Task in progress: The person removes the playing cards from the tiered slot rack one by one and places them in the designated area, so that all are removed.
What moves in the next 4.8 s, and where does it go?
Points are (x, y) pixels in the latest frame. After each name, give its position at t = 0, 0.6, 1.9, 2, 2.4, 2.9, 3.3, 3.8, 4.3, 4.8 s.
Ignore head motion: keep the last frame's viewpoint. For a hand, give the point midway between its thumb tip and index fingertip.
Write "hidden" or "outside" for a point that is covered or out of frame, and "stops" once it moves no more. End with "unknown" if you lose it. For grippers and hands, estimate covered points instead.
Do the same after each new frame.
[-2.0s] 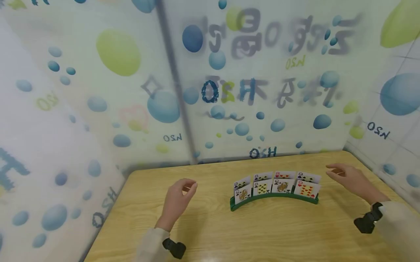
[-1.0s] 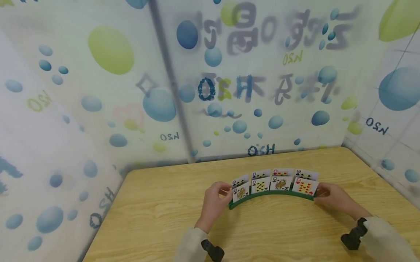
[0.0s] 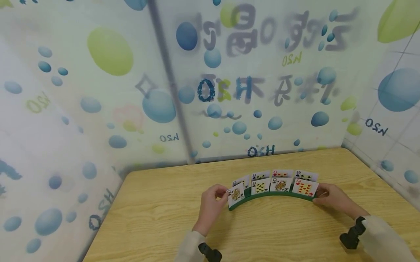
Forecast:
queen of spades playing card: (236, 194) (212, 195) (144, 197) (141, 199) (128, 204) (129, 205) (135, 205) stops
left hand: (226, 192) (201, 191) (133, 188) (131, 188) (118, 193) (117, 196) (122, 198) (124, 200) (130, 192) (169, 180)

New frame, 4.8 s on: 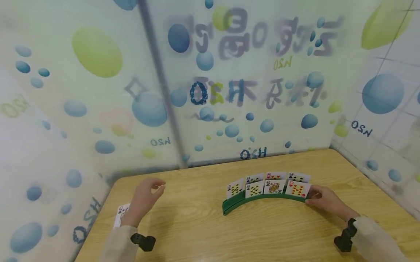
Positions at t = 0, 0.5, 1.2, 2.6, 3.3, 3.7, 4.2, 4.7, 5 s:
ten of clubs playing card: (235, 189) (235, 189) (235, 188) (204, 187) (168, 187) (156, 196) (148, 207) stops
left hand: (162, 185) (205, 186) (227, 187) (192, 179) (156, 178) (145, 185) (137, 196) (136, 203) (137, 202)

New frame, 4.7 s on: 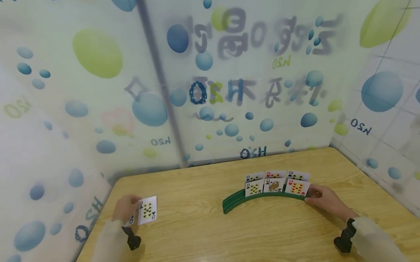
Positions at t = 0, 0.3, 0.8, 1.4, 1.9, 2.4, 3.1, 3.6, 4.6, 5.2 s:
ten of clubs playing card: (255, 188) (255, 188) (255, 188) (255, 188) (255, 188) (255, 188) (255, 188) (255, 189) (252, 190) (240, 189)
left hand: (136, 202) (138, 201) (138, 201) (138, 196) (170, 182) (212, 183) (242, 185) (246, 186) (243, 187) (230, 185)

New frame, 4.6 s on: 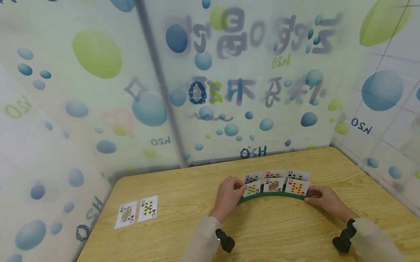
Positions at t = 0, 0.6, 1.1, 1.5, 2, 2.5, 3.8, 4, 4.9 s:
ten of clubs playing card: (252, 189) (239, 189) (220, 184) (196, 184) (172, 190) (167, 200) (169, 204) stops
left hand: (242, 187) (229, 185) (208, 179) (186, 177) (162, 182) (156, 189) (159, 196) (158, 196) (178, 181)

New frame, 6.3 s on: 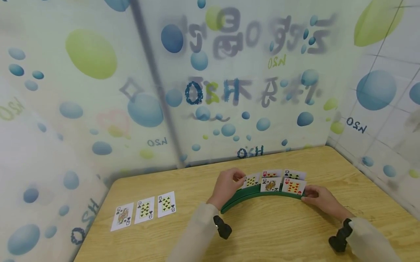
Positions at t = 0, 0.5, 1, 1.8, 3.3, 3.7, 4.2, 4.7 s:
ten of spades playing card: (250, 180) (248, 181) (239, 182) (208, 184) (186, 197) stops
left hand: (242, 178) (240, 177) (229, 176) (197, 177) (176, 190) (176, 191) (175, 190) (191, 179)

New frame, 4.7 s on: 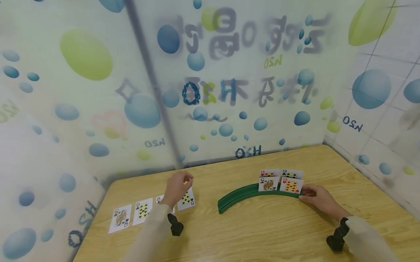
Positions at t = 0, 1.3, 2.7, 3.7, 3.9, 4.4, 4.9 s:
queen of clubs playing card: (268, 185) (268, 185) (266, 186) (240, 184) (229, 187) (199, 195) (163, 207)
left hand: (189, 180) (255, 179) (258, 184) (230, 180) (219, 182) (188, 190) (153, 197)

